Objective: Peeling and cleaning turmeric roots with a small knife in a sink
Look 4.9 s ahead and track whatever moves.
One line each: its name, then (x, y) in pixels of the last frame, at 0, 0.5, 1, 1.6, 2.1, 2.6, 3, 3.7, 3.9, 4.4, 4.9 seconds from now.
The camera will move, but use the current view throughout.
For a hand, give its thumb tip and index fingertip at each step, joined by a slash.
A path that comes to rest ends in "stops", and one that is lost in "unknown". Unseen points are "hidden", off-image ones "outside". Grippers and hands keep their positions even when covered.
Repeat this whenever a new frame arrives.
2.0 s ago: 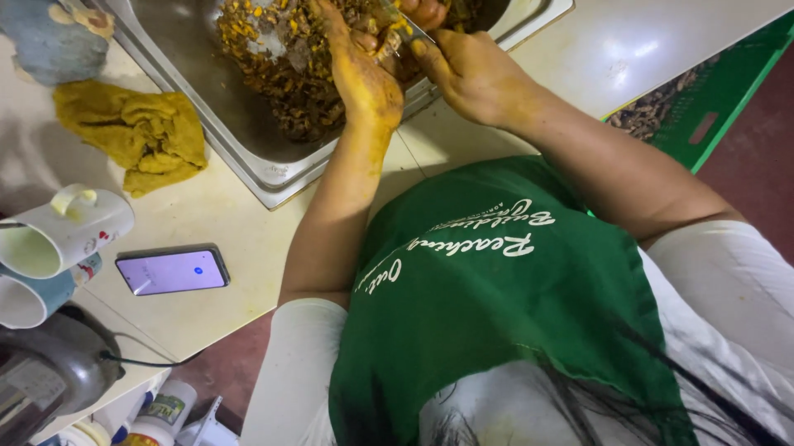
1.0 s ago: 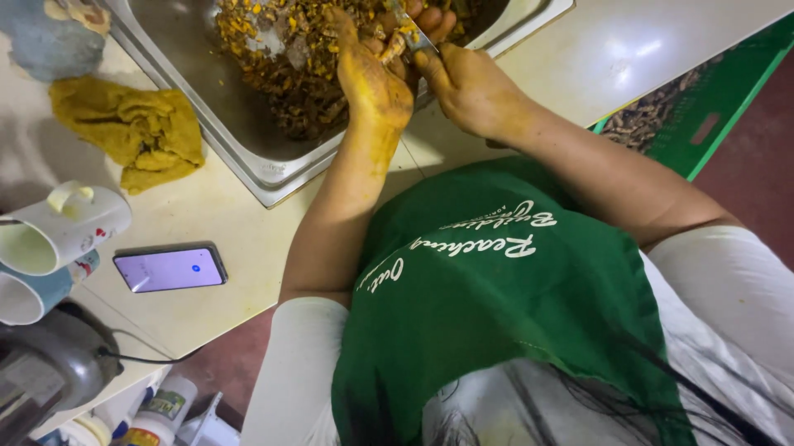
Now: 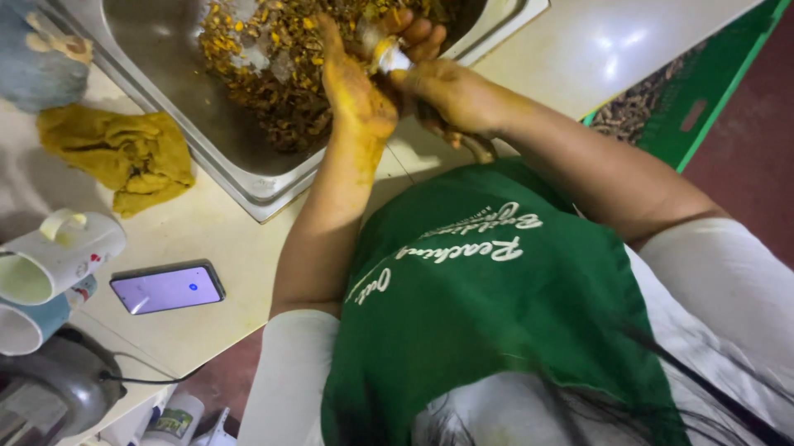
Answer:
small wooden-handled knife: (409, 77) (415, 63) (414, 54) (398, 102) (436, 14) (402, 42) (432, 42) (406, 42) (415, 61) (406, 71) (402, 67)
small turmeric root: (378, 59) (384, 49) (381, 46) (382, 59) (340, 38) (368, 46) (388, 56) (370, 42) (379, 50) (382, 46) (377, 50)
left hand: (320, 16)/(403, 20) (329, 6)/(360, 46) (315, 4)/outside (319, 34)/(309, 11) (292, 8)/outside (315, 9)/outside (362, 43)/(349, 15) (312, 15)/(351, 33) (326, 19)/(390, 8) (322, 22)/outside (318, 25)/outside
right hand: (396, 74)/(421, 119) (402, 64)/(419, 97) (401, 53)/(422, 103) (380, 92)/(413, 130) (421, 30)/(440, 4) (386, 47)/(400, 53) (384, 28)/(396, 46) (397, 41)/(418, 77) (405, 57)/(428, 104) (395, 71)/(404, 104) (390, 67)/(408, 101)

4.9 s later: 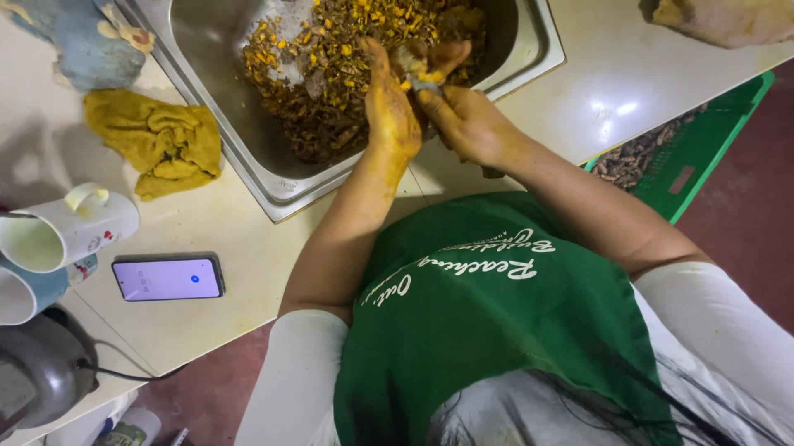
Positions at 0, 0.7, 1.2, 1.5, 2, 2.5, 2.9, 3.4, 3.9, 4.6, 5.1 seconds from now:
small wooden-handled knife: (433, 98) (459, 67) (435, 86) (448, 87) (440, 94) (443, 99) (431, 105) (444, 104) (465, 66) (487, 64) (448, 54)
small turmeric root: (411, 82) (387, 67) (402, 80) (409, 86) (414, 82) (413, 91) (420, 81) (400, 79) (393, 40) (453, 39) (397, 60)
left hand: (364, 53)/(395, 27) (368, 37)/(390, 30) (365, 43)/(451, 40) (364, 40)/(468, 44) (373, 50)/(448, 41) (361, 53)/(452, 49) (366, 67)/(359, 47) (345, 45)/(410, 40) (415, 86)/(414, 14) (422, 92)/(373, 26) (396, 67)/(404, 54)
right hand: (423, 96)/(434, 129) (439, 71)/(450, 80) (422, 87)/(437, 115) (435, 91)/(446, 112) (426, 94)/(441, 122) (428, 101)/(454, 135) (418, 105)/(435, 141) (435, 115)/(440, 115) (445, 75)/(454, 79) (464, 26)/(461, 41) (438, 63)/(434, 23)

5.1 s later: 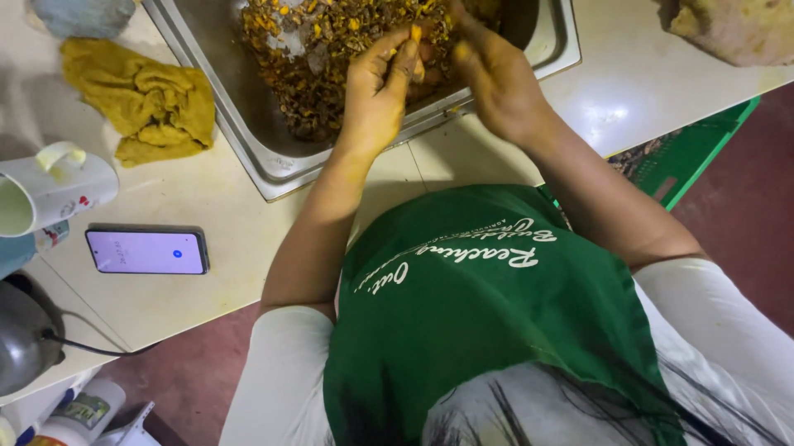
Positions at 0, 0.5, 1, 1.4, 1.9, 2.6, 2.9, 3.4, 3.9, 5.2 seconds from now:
small wooden-handled knife: (469, 40) (439, 76) (450, 70) (487, 73) (500, 53) (447, 73) (445, 79) (450, 75) (444, 65) (444, 69)
small turmeric root: (414, 40) (413, 74) (426, 62) (416, 60) (444, 50) (419, 67) (422, 76) (429, 71) (430, 68) (430, 79)
left hand: (413, 47)/(422, 34) (418, 71)/(424, 83) (432, 83)/(439, 75) (414, 72)/(415, 57) (417, 60)/(410, 48) (420, 65)/(428, 52) (422, 77)/(434, 72) (420, 82)/(430, 71) (426, 76)/(440, 76) (425, 77)/(424, 81)
right hand: (459, 48)/(457, 5) (445, 93)/(438, 29) (449, 82)/(432, 42) (477, 51)/(449, 44) (471, 35)/(468, 40) (448, 86)/(459, 17) (448, 92)/(454, 23) (453, 79)/(451, 17) (452, 73)/(435, 33) (445, 80)/(433, 57)

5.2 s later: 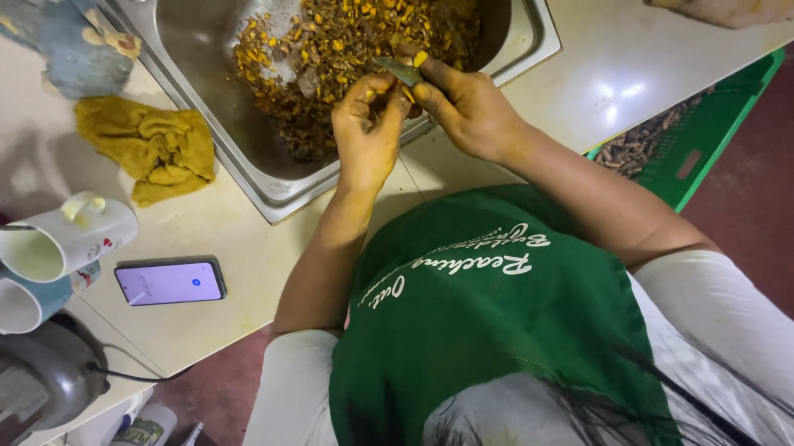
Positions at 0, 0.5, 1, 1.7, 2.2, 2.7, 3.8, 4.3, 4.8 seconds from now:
small wooden-handled knife: (417, 81) (419, 93) (448, 97) (409, 88) (402, 89) (439, 94) (420, 85) (453, 105) (429, 96)
small turmeric root: (407, 92) (406, 100) (410, 88) (401, 102) (400, 102) (400, 76) (407, 92) (407, 82) (416, 82)
left hand: (402, 90)/(401, 95) (405, 95)/(399, 81) (406, 103)/(404, 88) (400, 96)/(387, 96) (396, 95)/(384, 93) (396, 87)/(384, 82) (407, 94)/(405, 77) (405, 103)/(397, 81) (410, 100)/(406, 92)
right hand: (418, 92)/(406, 71) (421, 103)/(414, 40) (434, 71)/(427, 98) (417, 101)/(404, 49) (411, 102)/(402, 42) (430, 77)/(427, 102) (427, 101)/(416, 42) (450, 74)/(431, 109) (437, 112)/(422, 50)

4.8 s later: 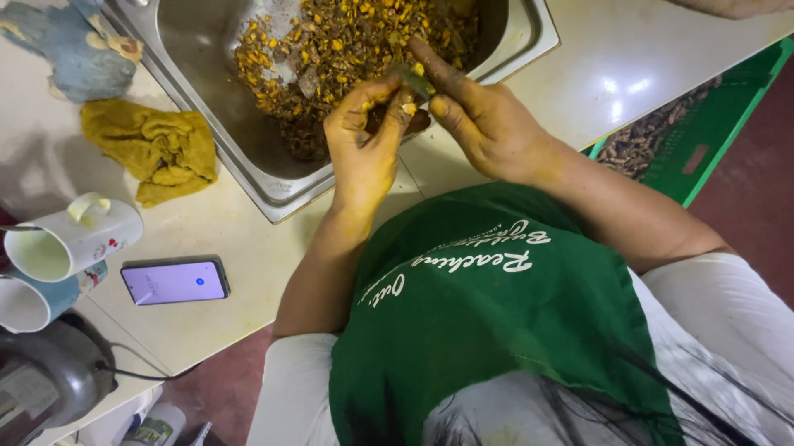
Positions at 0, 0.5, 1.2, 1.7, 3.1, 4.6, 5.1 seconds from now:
small wooden-handled knife: (426, 90) (456, 89) (468, 115) (424, 101) (465, 81) outside (439, 63)
small turmeric root: (413, 77) (413, 73) (423, 95) (416, 88) (403, 85) hidden hidden
left hand: (407, 94)/(402, 87) (409, 96)/(405, 71) (410, 102)/(425, 89) (408, 106)/(416, 98) (395, 103)/(412, 83) (339, 76)/(333, 86) (425, 104)/(413, 10)
right hand: (433, 106)/(418, 44) (454, 60)/(449, 98) (451, 90)/(414, 75) (433, 115)/(418, 53) (450, 59)/(419, 52) outside (453, 91)/outside

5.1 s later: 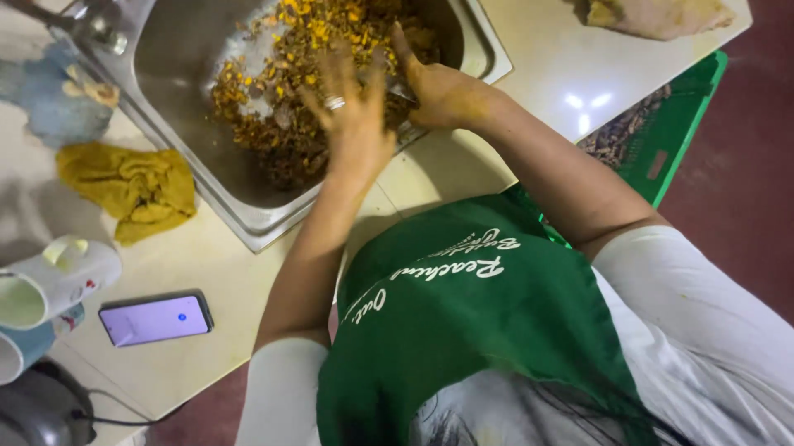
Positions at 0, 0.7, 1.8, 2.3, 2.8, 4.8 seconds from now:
small wooden-handled knife: (404, 94) (414, 115) (337, 105) (347, 98) (376, 73) (200, 186)
stained beige cloth: (658, 15) (658, 15) hidden (436, 81) (323, 163) hidden
left hand: (395, 132)/(376, 49) (378, 128)/(406, 78) (348, 115)/(343, 78) (336, 84)/(368, 77) (358, 99)/(377, 90) (168, 178)/(189, 163)
right hand: (420, 119)/(397, 23) (438, 130)/(407, 63) unknown

